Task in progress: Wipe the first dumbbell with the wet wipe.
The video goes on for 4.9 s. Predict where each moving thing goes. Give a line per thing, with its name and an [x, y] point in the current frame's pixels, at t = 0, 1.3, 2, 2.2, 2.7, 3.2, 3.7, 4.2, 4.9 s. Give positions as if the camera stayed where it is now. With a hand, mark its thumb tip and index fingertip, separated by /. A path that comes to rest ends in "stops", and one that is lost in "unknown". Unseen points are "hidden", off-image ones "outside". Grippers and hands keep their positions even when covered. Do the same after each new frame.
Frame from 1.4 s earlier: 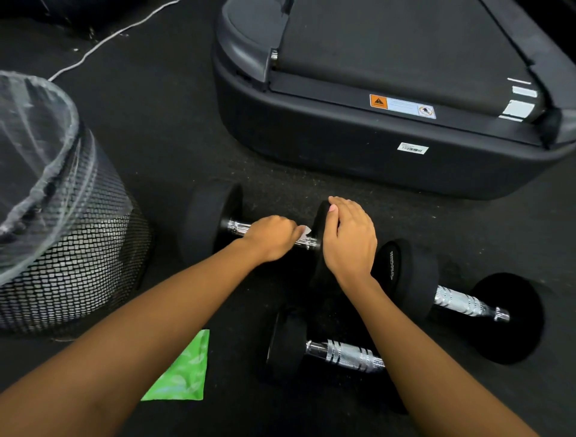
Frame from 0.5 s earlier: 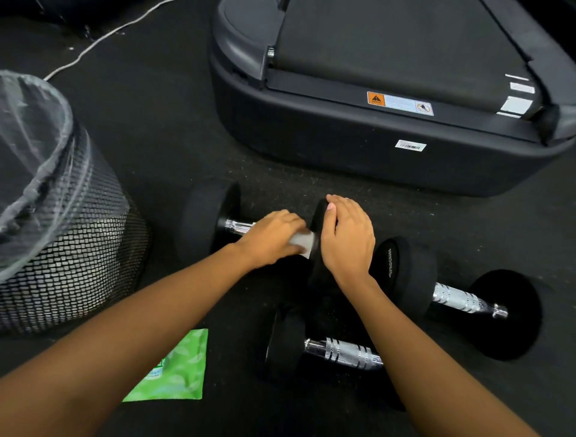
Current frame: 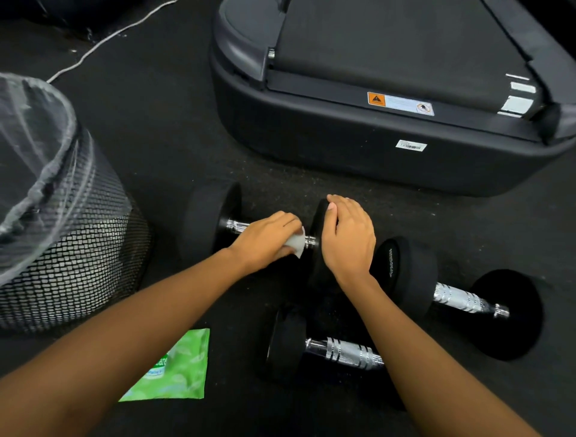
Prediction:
white wet wipe: [296, 242] [304, 234] [305, 242] [295, 242] [305, 243] [307, 244] [310, 236] [305, 242] [301, 241]
left hand: [296, 247]/[301, 227] [302, 225]/[296, 238] [308, 246]/[309, 227] [293, 248]/[299, 230] [307, 245]/[308, 227] [305, 246]/[309, 228] [311, 230]/[302, 240] [304, 245]/[307, 227] [296, 247]/[302, 227]

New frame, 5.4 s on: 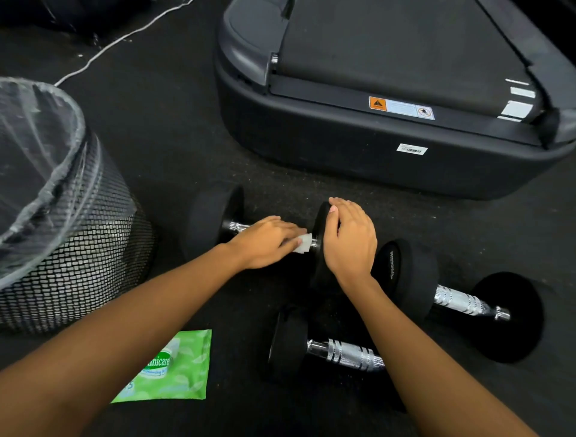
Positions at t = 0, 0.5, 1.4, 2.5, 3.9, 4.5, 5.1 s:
left hand: [302, 238]/[308, 225] [300, 243]/[305, 228] [304, 230]/[303, 233] [298, 251]/[305, 235] [307, 231]/[300, 237] [303, 249]/[307, 232] [297, 241]/[298, 230]

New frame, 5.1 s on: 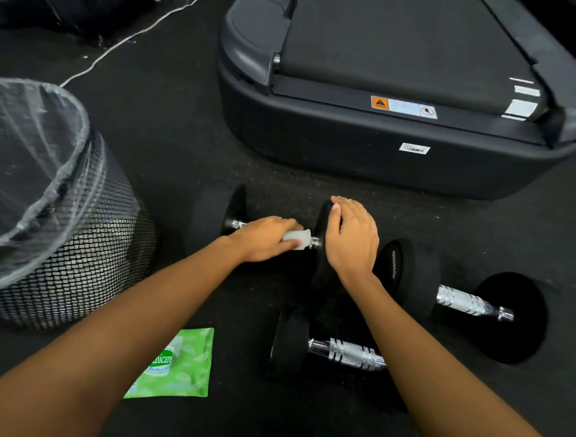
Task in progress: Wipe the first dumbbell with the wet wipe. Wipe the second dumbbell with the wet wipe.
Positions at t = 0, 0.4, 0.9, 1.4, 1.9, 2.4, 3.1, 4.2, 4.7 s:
white wet wipe: [298, 239] [300, 235] [304, 235] [303, 237] [302, 242] [306, 247] [301, 244] [494, 252] [440, 290]
left hand: [298, 240]/[300, 229] [297, 228]/[300, 228] [300, 226]/[298, 228] [302, 233]/[304, 229] [302, 243]/[307, 230] [300, 249]/[308, 234] [293, 245]/[306, 230] [494, 262]/[516, 244] [452, 254]/[446, 236]
right hand: [337, 206]/[332, 198] [337, 207]/[332, 199] [337, 207]/[333, 198] [334, 207]/[333, 198] [333, 208]/[333, 199] [334, 207]/[333, 198] [334, 208]/[333, 199] [512, 245]/[491, 243] [448, 294]/[446, 284]

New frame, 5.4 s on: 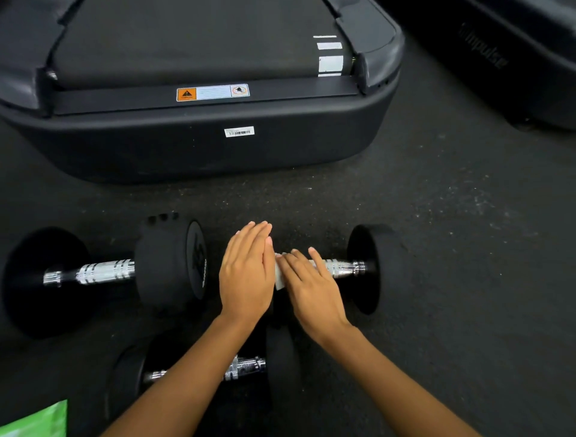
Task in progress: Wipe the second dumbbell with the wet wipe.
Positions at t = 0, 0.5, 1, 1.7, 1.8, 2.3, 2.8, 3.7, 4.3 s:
white wet wipe: [280, 273] [284, 272] [282, 267] [296, 271] [297, 269] [291, 270] [294, 266] [298, 270] [284, 272]
right hand: [292, 278]/[284, 257] [288, 272]/[282, 260] [286, 261]/[288, 266] [298, 268]/[293, 256] [300, 261]/[296, 255] [295, 261]/[292, 257] [297, 253]/[300, 263] [300, 278]/[302, 266] [286, 260]/[285, 258]

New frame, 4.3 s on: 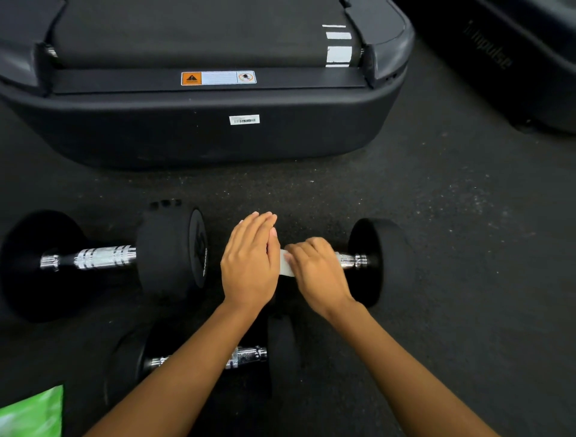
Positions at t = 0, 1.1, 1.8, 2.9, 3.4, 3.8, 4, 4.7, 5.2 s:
right hand: [289, 252]/[288, 249] [302, 264]/[300, 248] [293, 251]/[290, 251] [297, 266]/[296, 252] [299, 272]/[299, 259] [304, 266]/[300, 250] [305, 250]/[301, 250] [289, 257]/[284, 250] [292, 272]/[289, 255]

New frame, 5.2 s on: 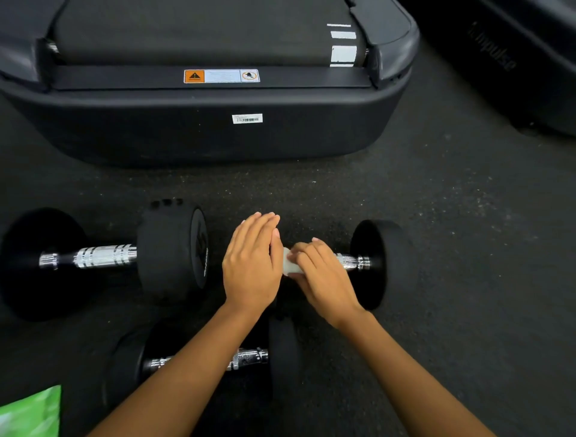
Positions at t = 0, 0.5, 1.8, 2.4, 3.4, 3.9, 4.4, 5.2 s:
white wet wipe: [290, 262] [291, 264] [296, 265] [306, 261] [306, 264] [333, 268] [335, 265] [362, 263]
left hand: [273, 230]/[272, 217] [273, 230]/[271, 217] [272, 231]/[271, 217] [272, 230]/[272, 216] [274, 230]/[274, 218] [316, 265]/[326, 238] [322, 289]/[323, 258] [357, 259]/[353, 256]
right hand: [294, 273]/[292, 255] [282, 258]/[280, 244] [295, 267]/[287, 245] [308, 248]/[303, 248] [309, 272]/[305, 252] [342, 262]/[337, 246] [380, 226]/[376, 215] [379, 228]/[373, 216]

